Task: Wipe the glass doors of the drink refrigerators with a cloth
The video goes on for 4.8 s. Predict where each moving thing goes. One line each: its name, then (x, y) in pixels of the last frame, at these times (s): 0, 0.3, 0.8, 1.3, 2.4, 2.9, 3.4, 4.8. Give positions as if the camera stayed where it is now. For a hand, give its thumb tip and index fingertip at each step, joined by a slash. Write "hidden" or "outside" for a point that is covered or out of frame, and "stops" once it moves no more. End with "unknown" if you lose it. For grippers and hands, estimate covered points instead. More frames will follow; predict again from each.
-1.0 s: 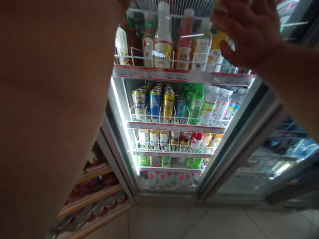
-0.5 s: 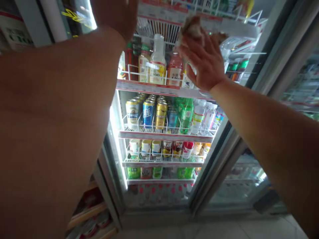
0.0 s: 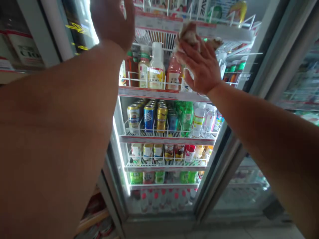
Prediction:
crumpled beige cloth: (194, 39) (229, 23) (230, 14) outside outside (142, 3) (160, 38) (206, 36)
left hand: outside/(122, 15) outside outside (156, 36)/outside (148, 19)/(158, 3) (140, 20)/outside (152, 68)/(166, 48) (203, 66)/(214, 49)
right hand: (185, 72)/(175, 54) (211, 51)/(212, 25) (204, 32)/(220, 9) outside (223, 53)/(237, 33) (224, 57)/(236, 34) (224, 58)/(232, 34) (223, 60)/(233, 37)

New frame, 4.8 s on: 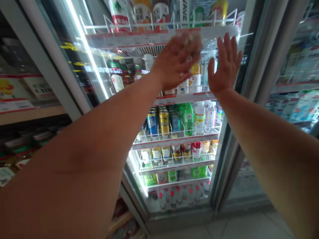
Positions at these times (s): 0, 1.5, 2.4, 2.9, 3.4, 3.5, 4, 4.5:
crumpled beige cloth: (192, 45) (128, 56) (81, 28) (94, 55) (144, 66) (152, 68) (151, 44) (169, 49)
left hand: (194, 72)/(201, 54) (141, 90)/(142, 67) (110, 58)/(96, 29) (118, 87)/(112, 61) unknown

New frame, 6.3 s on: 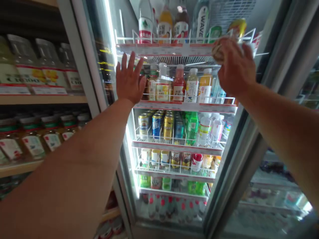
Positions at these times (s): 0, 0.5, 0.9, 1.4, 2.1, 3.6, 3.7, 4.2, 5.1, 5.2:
crumpled beige cloth: (222, 50) (225, 35) (213, 31) (219, 31) (197, 50) (227, 33) (192, 47) (185, 53) (182, 58) (207, 35)
right hand: (219, 72)/(213, 49) (212, 58)/(208, 39) (203, 52)/(202, 35) (212, 52)/(211, 32) (201, 63)/(194, 49) (213, 55)/(217, 32) (194, 66)/(186, 51) (191, 70)/(178, 60) (188, 73)/(177, 61) (204, 57)/(202, 37)

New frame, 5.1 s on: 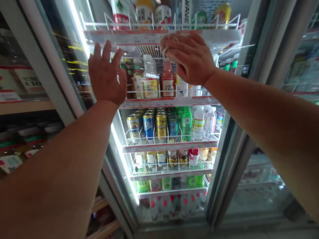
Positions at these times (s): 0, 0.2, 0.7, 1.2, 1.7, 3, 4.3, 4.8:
crumpled beige cloth: (170, 44) (195, 17) (197, 20) (170, 47) (169, 48) (172, 44) (173, 44) (180, 38)
right hand: (178, 63)/(164, 50) (194, 44)/(189, 20) (194, 40)/(188, 21) (176, 66)/(160, 58) (177, 66)/(162, 56) (176, 63)/(161, 53) (178, 64)/(165, 49) (181, 59)/(171, 43)

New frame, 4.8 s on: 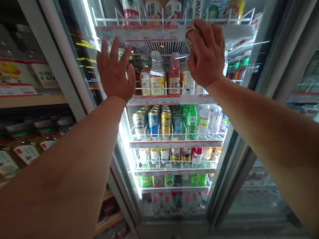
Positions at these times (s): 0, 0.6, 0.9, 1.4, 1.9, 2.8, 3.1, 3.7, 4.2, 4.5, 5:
crumpled beige cloth: (192, 34) (186, 47) (179, 48) (193, 37) (191, 34) (186, 44) (179, 62) (178, 62) (179, 63) (198, 66) (202, 68)
left hand: (138, 69)/(131, 48) (131, 73)/(131, 48) (132, 71)/(131, 48) (136, 69)/(131, 48) (137, 69)/(131, 49) (134, 70)/(130, 48) (135, 70)/(130, 48) (127, 70)/(131, 47) stops
right hand: (192, 56)/(182, 39) (185, 67)/(178, 53) (179, 61)/(171, 49) (195, 53)/(188, 34) (193, 49)/(186, 32) (190, 59)/(180, 48) (187, 73)/(178, 61) (182, 73)/(177, 61) (183, 75)/(173, 68) (197, 75)/(189, 68) (200, 77)/(196, 69)

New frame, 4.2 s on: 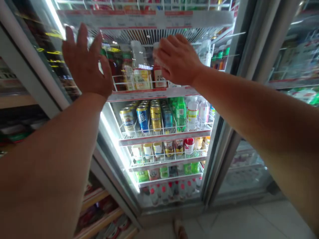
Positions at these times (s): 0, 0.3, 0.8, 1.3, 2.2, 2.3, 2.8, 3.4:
crumpled beige cloth: (158, 54) (178, 57) (182, 59) (202, 44) (161, 47) (154, 48) (99, 34) (93, 43)
left hand: (102, 62)/(101, 37) (101, 63)/(100, 37) (102, 62)/(99, 35) (109, 60)/(101, 38) (107, 60)/(99, 37) (107, 61)/(96, 34) (119, 74)/(108, 42) (116, 70)/(111, 43)
right hand: (164, 67)/(153, 59) (178, 66)/(170, 59) (181, 68)/(178, 59) (198, 51)/(195, 42) (162, 55)/(159, 49) (155, 52)/(151, 45) (103, 46)/(99, 45) (209, 37)/(219, 5)

